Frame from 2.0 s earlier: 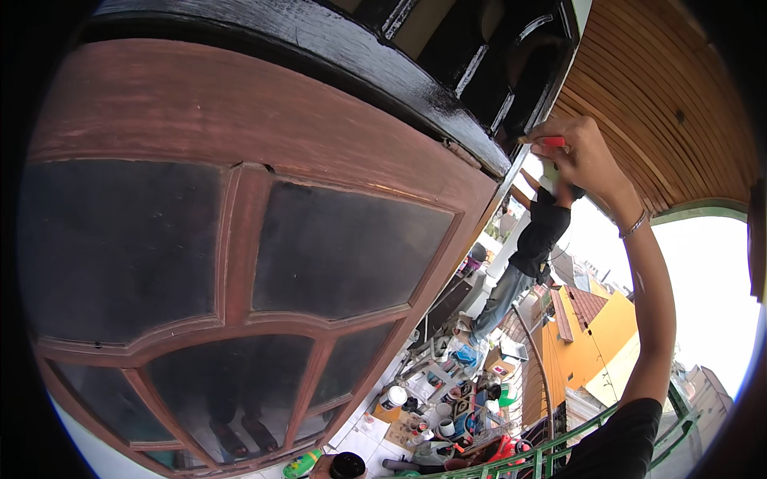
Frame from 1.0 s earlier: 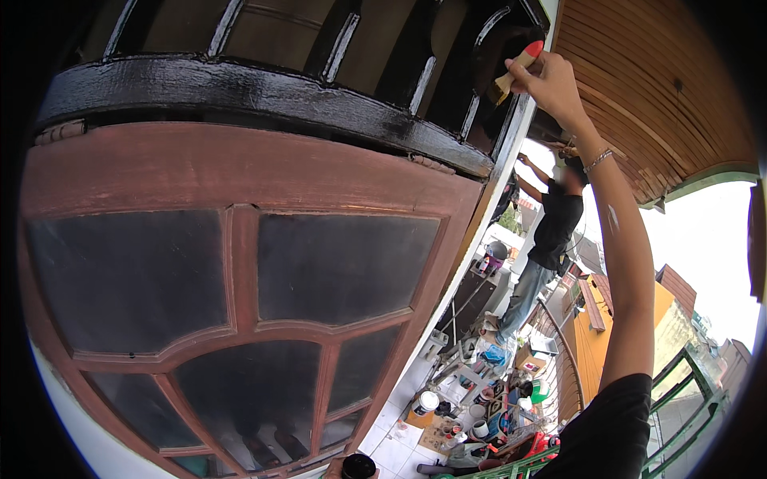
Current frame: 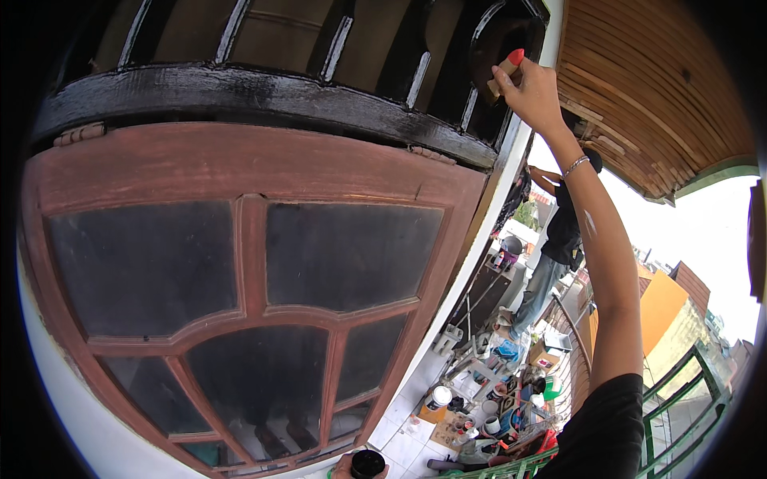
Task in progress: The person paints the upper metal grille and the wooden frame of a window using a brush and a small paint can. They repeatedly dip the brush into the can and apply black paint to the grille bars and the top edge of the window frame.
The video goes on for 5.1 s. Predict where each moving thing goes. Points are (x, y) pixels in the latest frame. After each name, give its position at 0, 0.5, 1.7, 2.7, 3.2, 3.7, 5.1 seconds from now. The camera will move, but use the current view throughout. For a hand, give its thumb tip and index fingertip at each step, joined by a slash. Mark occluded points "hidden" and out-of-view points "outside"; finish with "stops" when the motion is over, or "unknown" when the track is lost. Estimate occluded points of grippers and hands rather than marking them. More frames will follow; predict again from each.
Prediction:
paintbrush with red-tipped wooden handle: (501, 77) (519, 76) (498, 110) (533, 75) (546, 24) (540, 39) (540, 20)
small can of black paint: (367, 465) (368, 466) (373, 473) (372, 468) (374, 463) (373, 455) (379, 454)
right hand: (492, 71)/(509, 76) (505, 78)/(520, 83) (496, 102)/(509, 104) (518, 73)/(532, 76) (540, 29)/(541, 25) (554, 44)/(533, 32) (534, 17)/(531, 14)

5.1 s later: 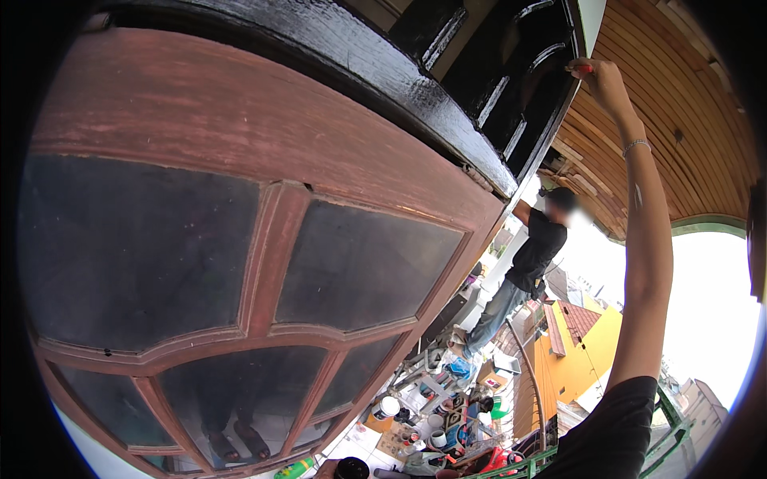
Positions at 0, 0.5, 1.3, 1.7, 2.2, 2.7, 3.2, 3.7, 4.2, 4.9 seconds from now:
paintbrush with red-tipped wooden handle: (576, 68) (578, 59) (571, 66) (558, 85) (568, 96) (542, 143) (544, 102) (611, 93) (424, 420) (429, 453)
small can of black paint: (351, 469) (354, 467) (357, 465) (356, 466) (356, 471) (356, 475) (354, 476) (352, 473) (322, 471) (371, 462)
left hand: (365, 477)/(349, 465) (368, 474)/(350, 463) (370, 473)/(353, 462) (372, 473)/(353, 461) (374, 477)/(352, 466) outside/(353, 469) outside/(352, 470) (353, 472)/(339, 460) (345, 474)/(333, 466) (379, 467)/(369, 445)
right hand: (572, 64)/(569, 60) (570, 60)/(570, 57) (566, 68)/(559, 60) (559, 86)/(554, 79) (564, 89)/(570, 94) (551, 146)/(543, 137) (549, 102)/(544, 96) (618, 94)/(622, 99) (443, 425)/(432, 424) (441, 450)/(447, 447)

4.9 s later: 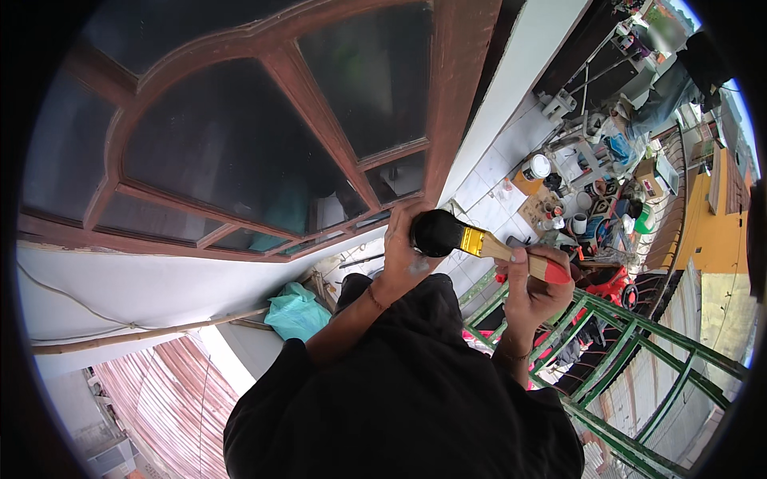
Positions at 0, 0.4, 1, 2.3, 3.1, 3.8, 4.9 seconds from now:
paintbrush with red-tipped wooden handle: (494, 248) (463, 239) (456, 239) (454, 206) hidden hidden hidden
small can of black paint: (433, 234) (432, 237) (428, 235) (403, 200) (392, 223) (364, 218) (374, 220)
left hand: (445, 243)/(431, 207) (446, 240)/(424, 211) (439, 240)/(417, 212) (417, 206)/(400, 185) (377, 216)/(391, 208) (381, 228)/(355, 207) (385, 225)/(369, 213)
right hand: (512, 250)/(525, 250) (457, 234)/(474, 229) (449, 241)/(464, 233) (476, 213)/(484, 201) unknown

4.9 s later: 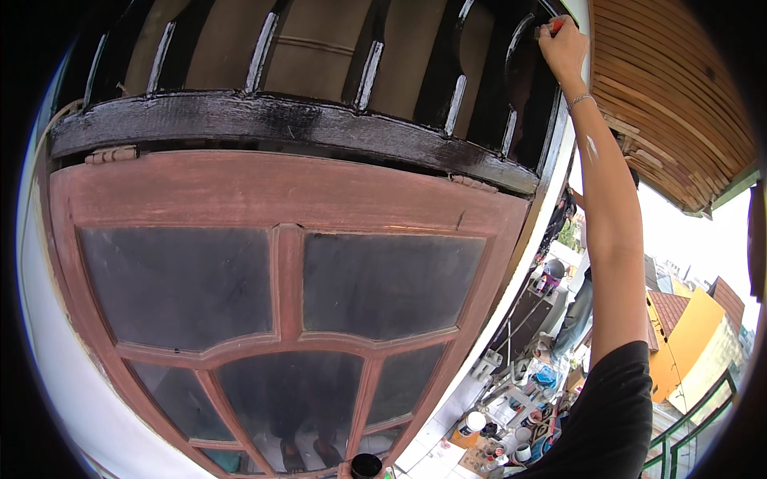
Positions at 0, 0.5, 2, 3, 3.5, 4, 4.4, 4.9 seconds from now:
paintbrush with red-tipped wooden handle: (549, 28) (546, 28) (561, 28) (542, 38) (545, 45) (543, 45) (540, 46) (543, 39)
left hand: (376, 470)/(360, 462) (376, 472)/(360, 462) (380, 468)/(363, 455) (388, 474)/(367, 459) (387, 476)/(367, 460) (387, 477)/(366, 461) stops
right hand: (541, 23)/(551, 21) (543, 24)/(552, 23) (559, 22)/(568, 22) (540, 34)/(547, 30) (539, 37)/(547, 34) (537, 38)/(544, 35) (534, 38)/(542, 35) (539, 33)/(547, 30)

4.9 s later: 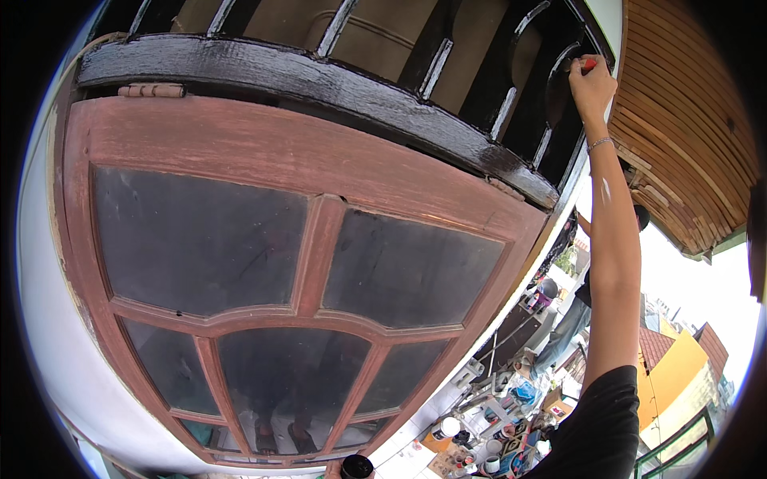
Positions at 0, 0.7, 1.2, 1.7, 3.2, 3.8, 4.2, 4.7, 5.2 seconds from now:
paintbrush with red-tipped wooden handle: (580, 66) (596, 73) (599, 69) (592, 84) (579, 82) (600, 76) (578, 83) (585, 92) (597, 90)
right hand: (577, 60)/(585, 58) (595, 66)/(603, 63) (597, 62)/(606, 60) (591, 79)/(598, 75) (581, 79)/(590, 76) (603, 70)/(612, 67) (574, 73)/(584, 72) (577, 80)/(588, 80) (596, 80)/(602, 85)

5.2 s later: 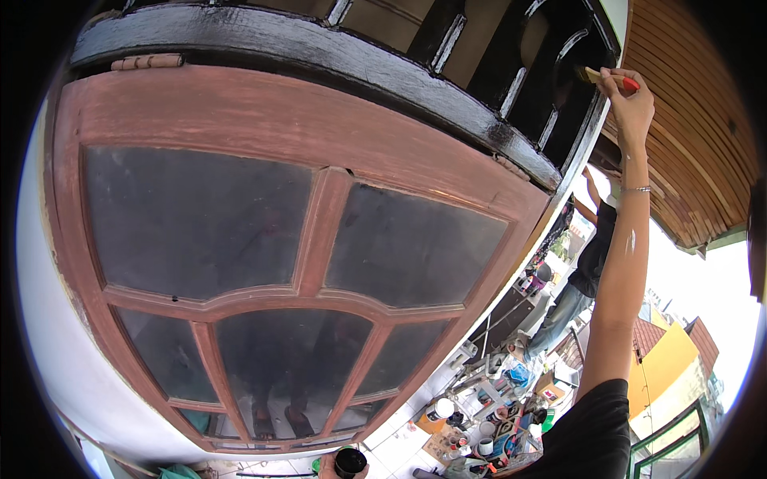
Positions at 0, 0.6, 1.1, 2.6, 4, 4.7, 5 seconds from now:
paintbrush with red-tipped wooden handle: (603, 78) (582, 71) (572, 67) (594, 64) (583, 81) (574, 84) (567, 82)
left hand: (357, 460)/(342, 443) (354, 464)/(345, 450) (353, 465)/(343, 450) (365, 471)/(348, 452) (355, 468)/(352, 454) (362, 476)/(344, 457) (357, 474)/(346, 458)
right hand: (603, 68)/(608, 73) (578, 63)/(587, 64) (571, 60)/(579, 61) (590, 55)/(601, 56) (579, 74)/(585, 74) (574, 77)/(579, 77) (565, 72)/(571, 72)

